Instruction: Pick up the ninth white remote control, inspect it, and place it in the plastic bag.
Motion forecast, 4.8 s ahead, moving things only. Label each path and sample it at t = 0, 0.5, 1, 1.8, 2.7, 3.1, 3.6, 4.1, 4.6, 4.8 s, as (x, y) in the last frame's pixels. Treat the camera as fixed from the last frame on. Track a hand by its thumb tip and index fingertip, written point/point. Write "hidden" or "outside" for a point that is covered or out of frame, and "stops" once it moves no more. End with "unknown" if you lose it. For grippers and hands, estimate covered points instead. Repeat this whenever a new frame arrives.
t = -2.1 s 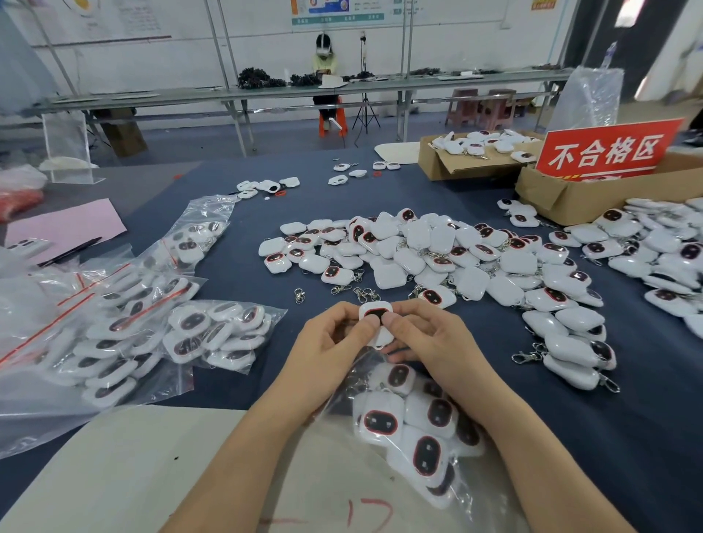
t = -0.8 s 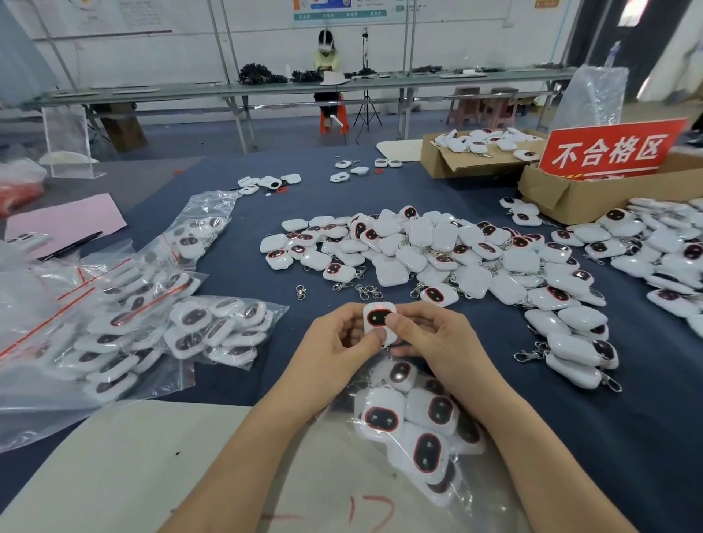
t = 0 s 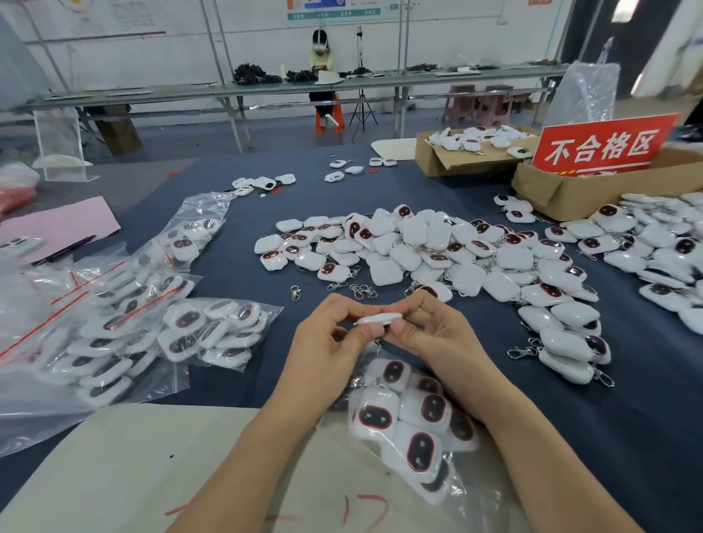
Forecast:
white key fob remote control: (377, 319) (371, 312) (369, 318) (378, 320) (372, 320) (375, 311) (373, 310) (329, 375) (343, 370) (347, 366)
left hand: (377, 321)/(383, 316) (369, 315)/(371, 292) (365, 316)/(370, 308) (366, 313)/(380, 314) (371, 329)/(376, 306) (363, 311)/(368, 293) (356, 311)/(353, 286) (318, 351)/(331, 343) (337, 345)/(343, 343) (338, 341)/(345, 338)
right hand: (385, 323)/(387, 318) (382, 322)/(377, 292) (380, 319)/(380, 300) (382, 324)/(387, 319) (374, 330)/(376, 316) (387, 320)/(379, 307) (384, 317)/(382, 303) (387, 312)/(377, 303) (363, 356)/(354, 355) (374, 348)/(364, 352)

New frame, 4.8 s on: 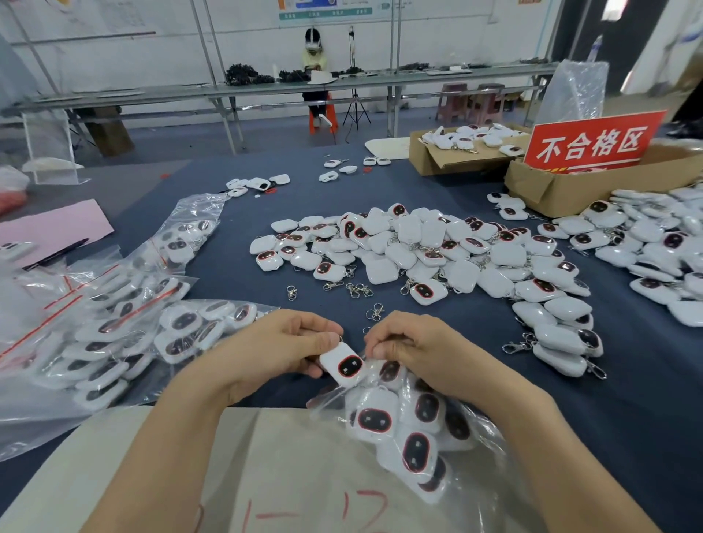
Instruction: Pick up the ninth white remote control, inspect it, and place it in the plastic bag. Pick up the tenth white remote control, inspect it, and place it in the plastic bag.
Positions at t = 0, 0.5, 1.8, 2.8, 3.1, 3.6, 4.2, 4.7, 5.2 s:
white key fob remote control: (536, 290) (536, 290) (536, 294) (375, 307) (369, 308) (370, 312) stops
left hand: (335, 340)/(342, 336) (376, 346)/(383, 317) (305, 315)/(327, 307) (367, 300)/(378, 297) (364, 305)/(373, 299) (367, 309)/(376, 305) (371, 315)/(377, 302) stops
right hand: (370, 346)/(360, 350) (367, 324)/(359, 335) (495, 309)/(510, 286) (387, 314)/(374, 285) (377, 312)/(370, 296) (380, 312)/(370, 303) (377, 316)/(371, 304) (376, 315)/(373, 307) (380, 309)/(374, 308)

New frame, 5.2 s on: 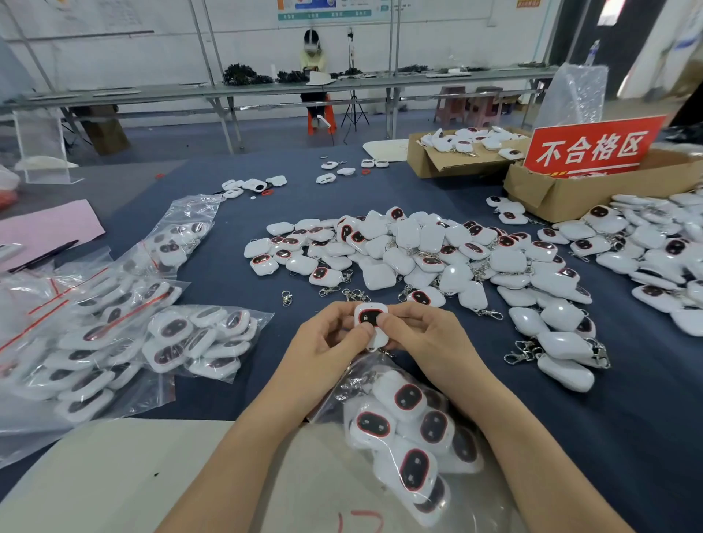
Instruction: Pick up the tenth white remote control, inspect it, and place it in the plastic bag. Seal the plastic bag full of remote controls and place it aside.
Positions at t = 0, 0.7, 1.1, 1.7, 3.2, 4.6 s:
clear zip bag of remotes: (403, 435) (403, 435) (403, 435) (403, 435) (403, 435) (414, 425)
left hand: (371, 326)/(379, 308) (372, 335)/(376, 311) (374, 331)/(378, 309) (368, 320)/(373, 309) (350, 305)/(371, 303) (382, 386)/(383, 378)
right hand: (377, 317)/(371, 315) (372, 327)/(370, 314) (371, 326)/(369, 313) (373, 316)/(367, 306) (386, 307)/(375, 301) (400, 313)/(391, 321)

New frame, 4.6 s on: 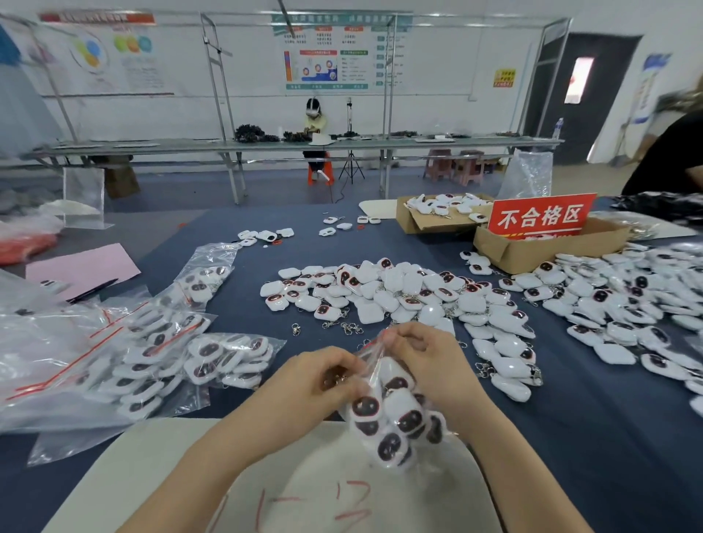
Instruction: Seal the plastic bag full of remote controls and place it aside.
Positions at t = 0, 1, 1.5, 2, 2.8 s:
clear zip bag of remotes: (391, 410) (376, 421) (390, 433) (413, 418) (380, 432)
left hand: (370, 381)/(370, 377) (328, 366)/(330, 376) (399, 358)/(400, 361) (374, 375)/(364, 389) (353, 377)/(350, 390)
right hand: (383, 336)/(377, 341) (408, 353)/(402, 360) (403, 360)/(400, 366) (443, 344)/(439, 341) (385, 362)/(379, 363)

